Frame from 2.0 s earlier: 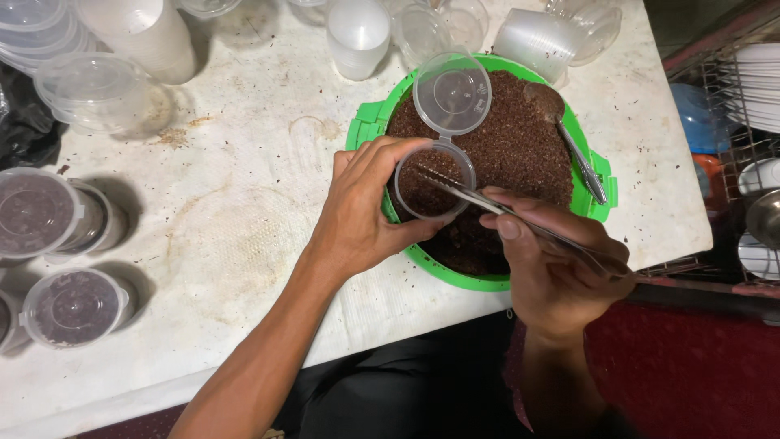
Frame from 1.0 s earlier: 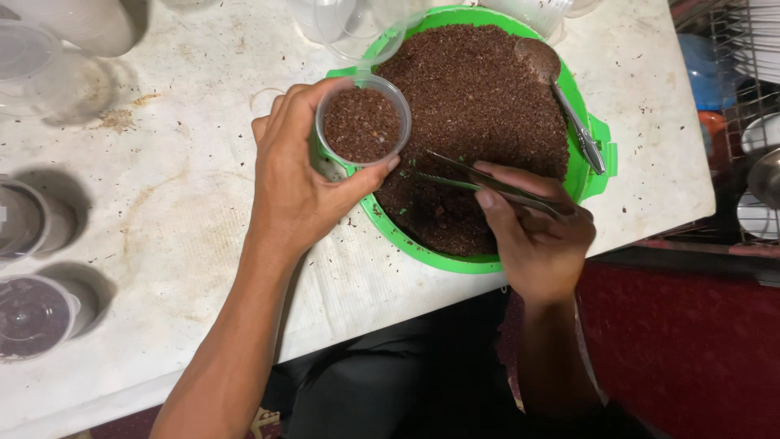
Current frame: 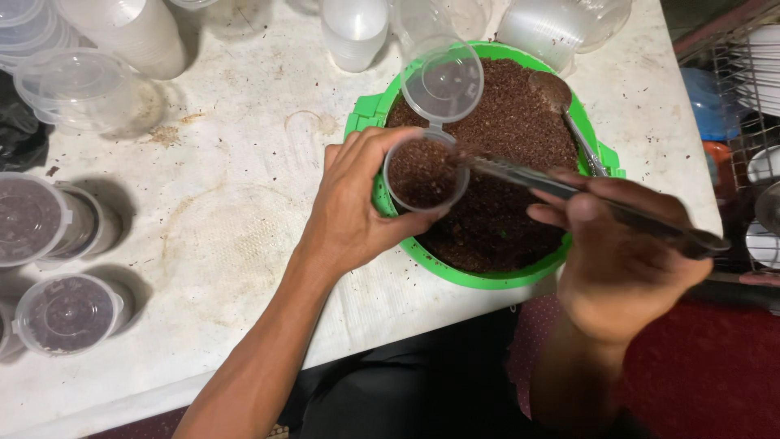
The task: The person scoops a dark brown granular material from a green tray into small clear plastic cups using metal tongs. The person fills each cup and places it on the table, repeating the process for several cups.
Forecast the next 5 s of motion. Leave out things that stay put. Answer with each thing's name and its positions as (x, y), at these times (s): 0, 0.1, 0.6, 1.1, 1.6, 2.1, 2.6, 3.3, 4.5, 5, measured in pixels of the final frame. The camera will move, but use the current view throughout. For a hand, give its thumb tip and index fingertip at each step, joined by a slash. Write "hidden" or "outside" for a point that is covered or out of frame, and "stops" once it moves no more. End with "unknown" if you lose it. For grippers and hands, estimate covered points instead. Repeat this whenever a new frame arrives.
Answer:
small clear plastic cup with hinged lid: (425, 172) (431, 174) (433, 176) (429, 172) (432, 175) (423, 168) (409, 159) (418, 165) (301, 257) (257, 263)
metal tongs: (585, 200) (556, 203) (538, 205) (556, 235) (537, 206) (554, 215) (532, 204) (558, 219) (488, 233) (488, 233)
left hand: (442, 217)/(423, 137) (440, 220)/(430, 142) (441, 221)/(432, 140) (448, 213)/(429, 136) (442, 218)/(431, 140) (439, 212)/(422, 133) (434, 203)/(407, 122) (440, 208)/(412, 127) (325, 283)/(278, 232) (305, 295)/(223, 225)
right hand: (581, 196)/(600, 184) (550, 198)/(566, 188) (529, 200)/(540, 191) (543, 230)/(558, 224) (529, 201)/(539, 194) (547, 206)/(558, 205) (525, 212)/(546, 193) (562, 224)/(589, 214) (304, 302)/(322, 216) (259, 299)/(274, 221)

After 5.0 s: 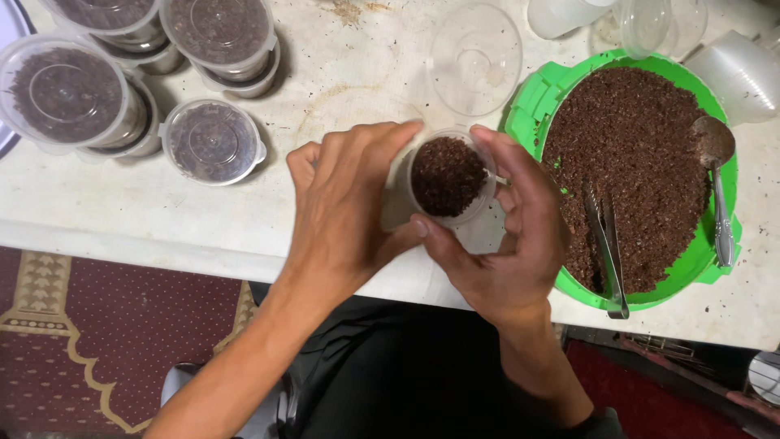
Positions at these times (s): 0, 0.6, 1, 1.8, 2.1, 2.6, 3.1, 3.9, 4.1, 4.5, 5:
small clear plastic cup with hinged lid: (448, 178) (443, 179) (433, 186) (424, 185) (419, 180) (421, 183) (437, 186) (439, 183) (427, 179) stops
left hand: (434, 231)/(414, 128) (384, 183)/(393, 149) (380, 179)/(393, 154) (352, 185)/(396, 162) (359, 184)/(386, 163) (350, 183)/(387, 162) (344, 176)/(385, 170) stops
right hand: (422, 214)/(501, 144) (410, 205)/(476, 141) (404, 207)/(459, 145) (407, 221)/(474, 142) (400, 216)/(463, 141) (388, 221)/(461, 137) (400, 207)/(483, 135) (402, 208)/(482, 142) (393, 214)/(466, 131) (402, 204)/(469, 127) (397, 209)/(468, 132)

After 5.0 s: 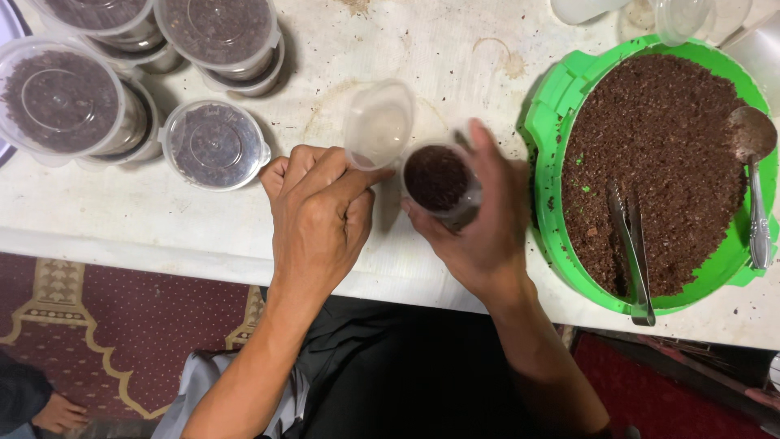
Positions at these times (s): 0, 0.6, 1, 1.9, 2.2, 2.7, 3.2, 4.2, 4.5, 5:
small clear plastic cup with hinged lid: (438, 179) (443, 180) (491, 202) (706, 153) (663, 118) (640, 87) (634, 86) (651, 185) (651, 188) (654, 192)
metal tongs: (630, 251) (630, 251) (630, 251) (670, 260) (711, 230) (678, 213) (646, 197) (772, 260) outside outside
left hand: (350, 181)/(395, 173) (362, 192)/(403, 164) (477, 233)/(482, 149) (685, 210)/(745, 107) (661, 175)/(694, 68) (640, 143)/(666, 36) (630, 142)/(658, 32) (613, 237)/(691, 144) (619, 241)/(691, 147) (618, 248)/(694, 151)
right hand: (405, 209)/(481, 127) (408, 206)/(484, 128) (458, 250)/(535, 158) (673, 280)/(697, 262) (718, 235)/(738, 228) (673, 216)/(693, 201) (642, 197)/(652, 184) outside outside outside

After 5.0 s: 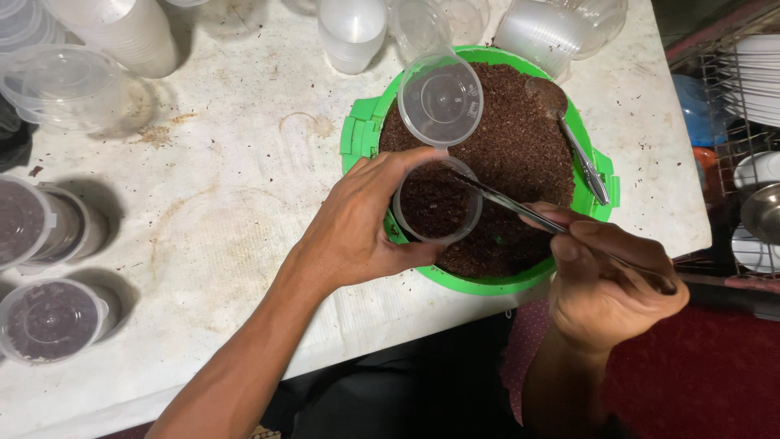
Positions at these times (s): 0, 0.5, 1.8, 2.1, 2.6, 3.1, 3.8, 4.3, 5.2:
small clear plastic cup with hinged lid: (436, 200) (436, 201) (423, 183) (394, 155) (391, 152) (407, 164) (429, 183) stops
metal tongs: (561, 229) (569, 237) (591, 240) (502, 245) (472, 233) (583, 223) (510, 230) (513, 244) (491, 240)
left hand: (439, 254)/(442, 159) (437, 257)/(441, 163) (434, 231)/(421, 141) (419, 192)/(392, 116) (411, 190)/(383, 117) (423, 207)/(404, 129) (444, 229)/(431, 147) (442, 228)/(429, 145) (443, 223)/(425, 144)
right hand: (562, 236)/(580, 235) (570, 234)/(584, 241) (617, 247)/(631, 243) (497, 254)/(511, 239) (470, 237)/(473, 229) (587, 220)/(590, 218) (516, 237)/(530, 229) (521, 245)/(523, 240) (496, 247)/(510, 243)

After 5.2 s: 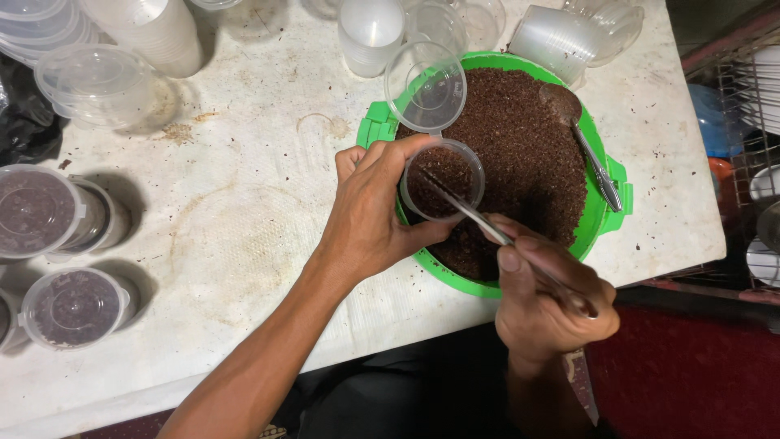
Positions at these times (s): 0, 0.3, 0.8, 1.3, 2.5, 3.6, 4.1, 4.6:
small clear plastic cup with hinged lid: (441, 180) (438, 175) (431, 169) (416, 159) (448, 208) (452, 210) (443, 192) (443, 190)
metal tongs: (506, 241) (508, 258) (563, 260) (494, 265) (565, 280) (551, 279) (552, 286) (524, 273)
left hand: (457, 224)/(442, 145) (451, 222)/(436, 142) (450, 219)/(429, 135) (439, 197)/(413, 124) (446, 261)/(462, 177) (452, 262)/(464, 178) (455, 230)/(449, 157) (450, 229)/(451, 157)
right hand: (510, 248)/(523, 246) (511, 262)/(523, 262) (591, 260)/(561, 260) (493, 271)/(500, 257) (561, 277)/(580, 286) (544, 278)/(567, 287) (541, 290)/(552, 278) (523, 274)/(521, 266)

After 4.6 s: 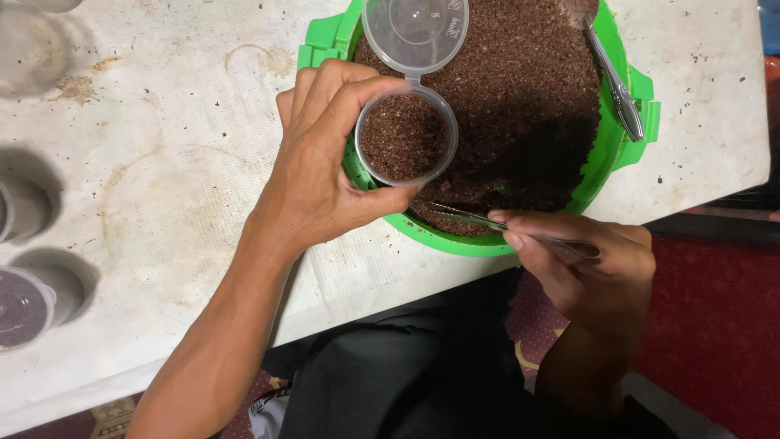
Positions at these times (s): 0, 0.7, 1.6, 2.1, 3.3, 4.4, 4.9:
small clear plastic cup with hinged lid: (406, 135) (415, 147) (417, 145) (415, 142) (394, 115) (401, 123) (406, 131)
metal tongs: (514, 229) (601, 203) (547, 207) (559, 204) (508, 222) (567, 177) (539, 177)
left hand: (420, 184)/(410, 88) (430, 196)/(420, 101) (433, 197)/(421, 100) (428, 195)/(416, 97) (412, 161)/(390, 68) (428, 168)/(390, 79) (430, 177)/(399, 83)
right hand: (512, 230)/(511, 221) (660, 193)/(632, 197) (546, 204)/(564, 203) (569, 205)/(582, 203) (502, 220)/(506, 213) (565, 183)/(588, 174) (542, 179)/(554, 167)

